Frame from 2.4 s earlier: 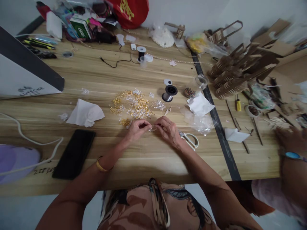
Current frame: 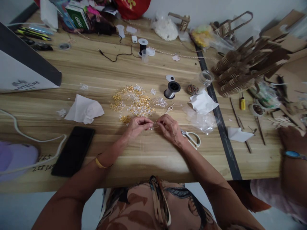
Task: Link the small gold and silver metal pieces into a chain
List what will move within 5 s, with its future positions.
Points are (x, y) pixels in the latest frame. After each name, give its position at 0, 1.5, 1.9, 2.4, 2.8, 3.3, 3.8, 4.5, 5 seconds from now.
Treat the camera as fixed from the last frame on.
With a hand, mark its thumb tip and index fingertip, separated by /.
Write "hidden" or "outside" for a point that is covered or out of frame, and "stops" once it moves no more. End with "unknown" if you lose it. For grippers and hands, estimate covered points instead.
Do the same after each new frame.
left hand: (154, 125)/(153, 125) (154, 125)/(152, 125) (154, 125)/(152, 126) (155, 125)/(152, 126) (154, 126)/(151, 126) (153, 127)/(151, 125) (155, 126)/(153, 126) (154, 125)/(153, 129) (152, 128)/(155, 131)
right hand: (158, 124)/(156, 124) (156, 127)/(153, 124) (156, 126)/(154, 125) (156, 127)/(153, 127) (156, 129)/(153, 127) (155, 130)/(152, 128) (154, 124)/(153, 124) stops

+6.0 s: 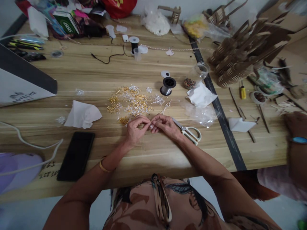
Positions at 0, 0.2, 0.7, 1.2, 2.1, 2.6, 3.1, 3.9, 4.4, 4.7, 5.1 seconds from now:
right hand: (153, 122)/(152, 124) (153, 122)/(152, 124) (151, 123)/(151, 122) (151, 123)/(151, 123) (157, 118)/(158, 120) (156, 120)/(157, 121) (154, 121)/(156, 122) (155, 122)/(155, 124) (153, 125)/(153, 119) (152, 124)/(152, 124) (155, 123)/(153, 124)

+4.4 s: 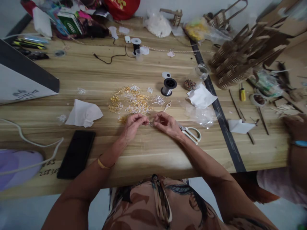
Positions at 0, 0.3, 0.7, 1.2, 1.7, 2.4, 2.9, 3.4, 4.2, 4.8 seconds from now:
left hand: (147, 118)/(147, 121) (148, 119)/(148, 121) (150, 119)/(149, 122) (153, 126)/(151, 125) (152, 125)/(151, 125) (151, 123)/(150, 123) (151, 123)/(150, 124) (152, 124)/(150, 122) (151, 124)/(151, 126) (151, 125)/(153, 125)
right hand: (153, 124)/(153, 118) (153, 124)/(153, 124) (155, 123)/(154, 124) (153, 127)/(150, 124) (154, 125)/(151, 125) (153, 124)/(152, 125) stops

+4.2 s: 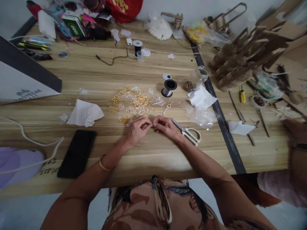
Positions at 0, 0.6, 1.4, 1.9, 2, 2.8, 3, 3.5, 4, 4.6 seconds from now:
left hand: (151, 124)/(151, 126) (152, 125)/(153, 126) (152, 125)/(152, 127) (152, 125)/(153, 126) (152, 125)/(153, 126) (153, 126)/(153, 127) (153, 126)/(152, 126) (152, 125)/(152, 126) (146, 120)/(145, 121) (149, 120)/(147, 121)

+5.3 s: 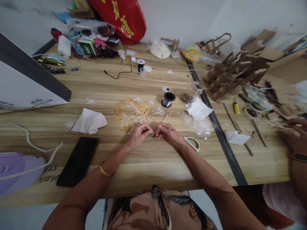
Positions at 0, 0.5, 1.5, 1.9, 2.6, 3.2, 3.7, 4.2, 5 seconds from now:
right hand: (159, 126)/(159, 131) (157, 127)/(158, 133) (153, 135)/(154, 132) (154, 134)/(154, 135) (156, 130)/(157, 131) (157, 130)/(157, 131) (157, 131)/(157, 132) (157, 128)/(158, 128) (188, 149)/(183, 141)

